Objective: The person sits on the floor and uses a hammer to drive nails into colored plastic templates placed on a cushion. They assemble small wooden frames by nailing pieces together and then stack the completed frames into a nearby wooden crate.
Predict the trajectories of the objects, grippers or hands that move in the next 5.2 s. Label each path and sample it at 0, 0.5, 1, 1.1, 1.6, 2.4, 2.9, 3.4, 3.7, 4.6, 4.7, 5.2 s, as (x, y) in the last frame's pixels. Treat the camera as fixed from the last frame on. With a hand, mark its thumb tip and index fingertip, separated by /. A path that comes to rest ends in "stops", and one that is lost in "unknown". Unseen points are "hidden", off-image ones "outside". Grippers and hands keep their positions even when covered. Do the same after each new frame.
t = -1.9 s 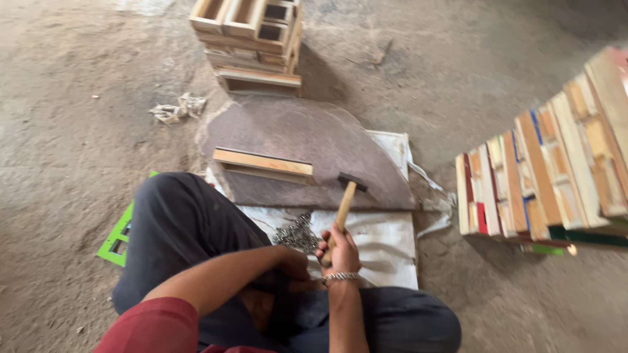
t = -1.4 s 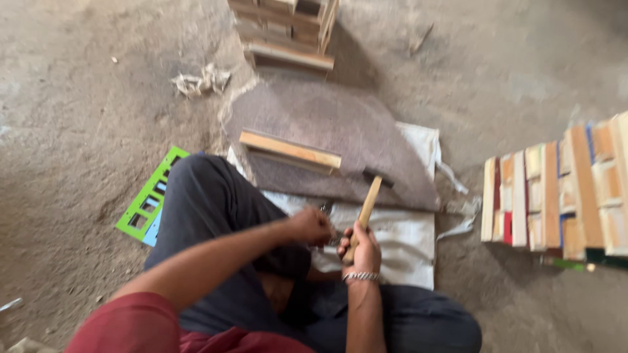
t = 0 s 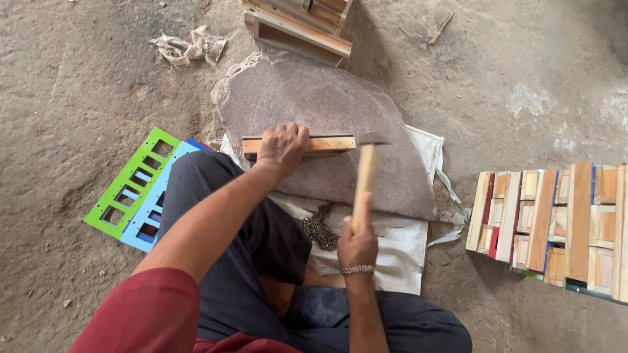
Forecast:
hammer with wooden handle: (364, 181) (360, 216) (354, 184) (318, 184) (388, 188) (382, 196) (382, 199) (388, 192) (385, 201) stops
rectangular wooden box frame: (299, 146) (295, 144) (344, 146) (346, 144) (328, 149) (319, 144) (319, 144) (319, 144) (318, 142) (306, 162) (306, 162) (311, 155)
green plastic plate with cutouts: (132, 182) (132, 182) (132, 182) (132, 182) (132, 182) (130, 169) (270, 100) (322, 154) (320, 154) (305, 158) (304, 158) (311, 151)
left hand: (296, 146)/(298, 136) (258, 148)/(260, 136) (310, 161)/(302, 147) (309, 163)/(302, 152) (291, 154)/(276, 152) (124, 162)/(111, 162) (248, 87)/(243, 86) (309, 141)/(300, 119) (294, 161)/(266, 140) (254, 159)/(271, 124) (254, 158)/(271, 125) (276, 165)/(259, 118)
right hand: (354, 216)/(378, 195) (338, 253)/(366, 232) (330, 234)/(359, 214) (315, 227)/(335, 203) (363, 218)/(392, 199) (361, 210)/(373, 203) (357, 215)/(382, 209) (358, 201)/(388, 183) (354, 171)/(385, 138) (338, 191)/(353, 146) (341, 191)/(347, 143) (336, 187)/(376, 147)

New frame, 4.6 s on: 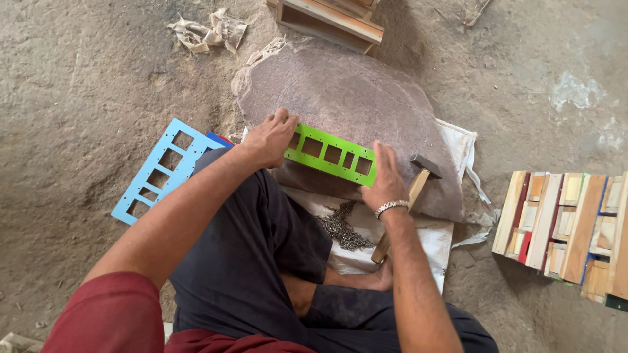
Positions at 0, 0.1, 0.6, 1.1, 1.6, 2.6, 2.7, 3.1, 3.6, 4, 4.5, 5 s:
hammer with wooden handle: (408, 201) (408, 201) (408, 201) (408, 201) (405, 204) (401, 202) (400, 201) (397, 202) (404, 201) (398, 194) (386, 186) (395, 182)
left hand: (275, 153)/(294, 117) (276, 152)/(294, 117) (298, 161)/(282, 109) (301, 155)/(293, 137) (329, 208)/(328, 204) (359, 164)/(362, 162) (362, 150)/(365, 144) (368, 146)/(372, 142) (369, 151)/(372, 149) (369, 150)/(374, 146) (369, 147)/(377, 125) (370, 147)/(375, 123)
right hand: (362, 189)/(380, 142) (364, 188)/(374, 138) (360, 184)/(404, 142) (354, 181)/(401, 151) (370, 240)/(402, 222) (375, 231)/(402, 218) (374, 230)/(400, 217) (373, 227)/(391, 213) (404, 214)/(394, 205) (382, 227)/(403, 211) (376, 223)/(397, 200) (380, 221)/(403, 198)

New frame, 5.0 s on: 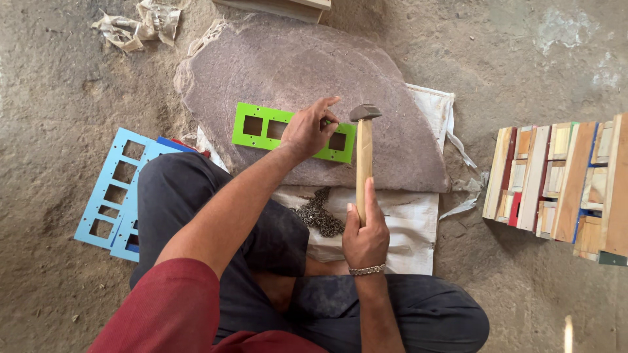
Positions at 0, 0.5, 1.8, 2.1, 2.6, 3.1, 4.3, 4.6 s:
hammer with wooden handle: (364, 160) (389, 146) (360, 171) (383, 200) (385, 203) stops
left hand: (335, 126)/(336, 98) (325, 122)/(329, 89) (324, 119)/(329, 97) (319, 114)/(322, 86) (240, 141)/(258, 86) (298, 189)/(301, 161) (254, 99)/(258, 93) (265, 105)/(268, 104)
right hand: (351, 204)/(371, 177) (374, 201)/(405, 173) (346, 209)/(368, 184) (365, 225)/(388, 204) (376, 214)/(387, 197) (377, 215)/(385, 200) (378, 218)/(387, 200) (372, 221)/(393, 202)

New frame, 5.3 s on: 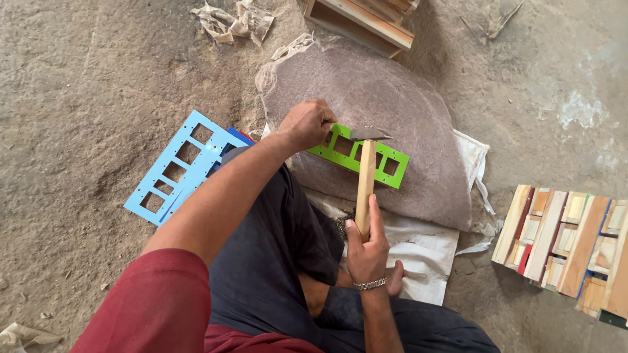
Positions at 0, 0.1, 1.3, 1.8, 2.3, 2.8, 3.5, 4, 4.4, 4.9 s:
hammer with wooden handle: (365, 182) (365, 181) (353, 163) (362, 163) (345, 162) (356, 167) (410, 225) (401, 229) (399, 229) (385, 216)
rectangular wooden box frame: (355, 156) (355, 156) (355, 156) (355, 156) (355, 156) (355, 156) (342, 115) (345, 123) (340, 152) (339, 155)
green plastic plate with cutouts: (356, 153) (356, 153) (356, 153) (356, 153) (356, 153) (356, 153) (343, 112) (346, 121) (341, 150) (340, 154)
left hand: (329, 124)/(334, 124) (330, 124)/(335, 124) (326, 122)/(330, 91) (323, 120)/(327, 88) (317, 110)/(322, 95) (318, 111)/(322, 90) (333, 149)/(334, 106) (337, 147)/(376, 125) (345, 171)/(363, 133) (345, 236)/(350, 229)
right hand: (350, 221)/(374, 195) (349, 220)/(374, 194) (344, 204)/(362, 175) (354, 200)/(377, 170) (348, 196)/(371, 178) (340, 206)/(358, 183) (386, 248)/(412, 234) (382, 244)/(405, 228) (381, 242)/(403, 228) (367, 237)/(389, 218)

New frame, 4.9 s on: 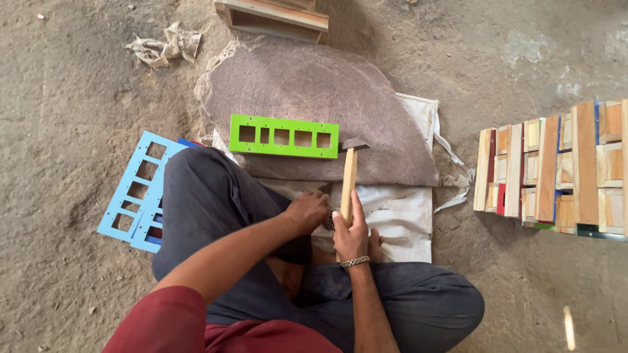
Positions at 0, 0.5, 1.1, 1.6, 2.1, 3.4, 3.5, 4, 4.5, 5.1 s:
hammer with wooden handle: (347, 188) (357, 194) (357, 193) (356, 195) (359, 190) (343, 164) (340, 165) (343, 168) (431, 177) (346, 166)
left hand: (320, 219)/(325, 212) (323, 218)/(323, 219) (326, 183)/(324, 179) (314, 126)/(316, 120) (320, 131)/(321, 128) (320, 131)/(320, 112) (321, 131)/(319, 110) (319, 132)/(317, 106) (310, 128)/(311, 109) (310, 126)/(310, 110)
right hand: (335, 212)/(354, 190) (343, 211)/(363, 192) (341, 213)/(362, 194) (341, 215)/(362, 196) (343, 213)/(365, 194) (336, 202)/(350, 176) (336, 202)/(350, 175) (338, 201)/(352, 175) (360, 195)/(386, 188) (341, 196)/(361, 177)

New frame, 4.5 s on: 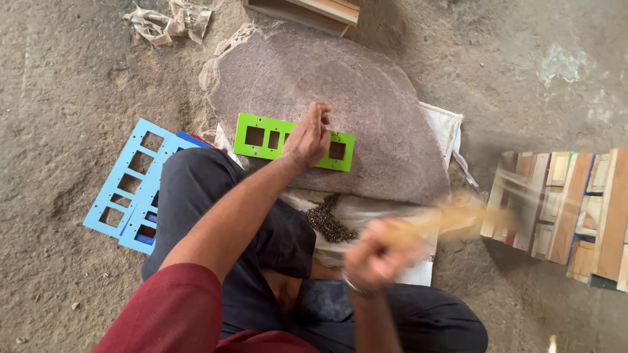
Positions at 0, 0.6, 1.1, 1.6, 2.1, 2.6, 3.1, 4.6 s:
hammer with wooden handle: (456, 218) (358, 179) (380, 216) (378, 211) (377, 210) (386, 218) (387, 219) (336, 165)
rectangular wooden box frame: (293, 144) (293, 144) (293, 144) (293, 144) (295, 144) (342, 152) stops
green plastic plate with cutouts: (294, 142) (294, 142) (294, 142) (294, 142) (295, 141) (342, 149) stops
left hand: (323, 130)/(327, 110) (323, 128)/(325, 111) (341, 174)/(344, 156) (325, 221)/(327, 220) (262, 114)/(260, 116) (309, 117)/(305, 117) (312, 119)/(314, 115) (315, 125)/(314, 104)
right hand: (374, 224)/(403, 220) (349, 211)/(373, 193) (362, 229)/(387, 213) (361, 223)/(385, 208) (362, 222)/(384, 207) (372, 224)/(396, 214) (371, 227)/(396, 217) (329, 208)/(345, 176)

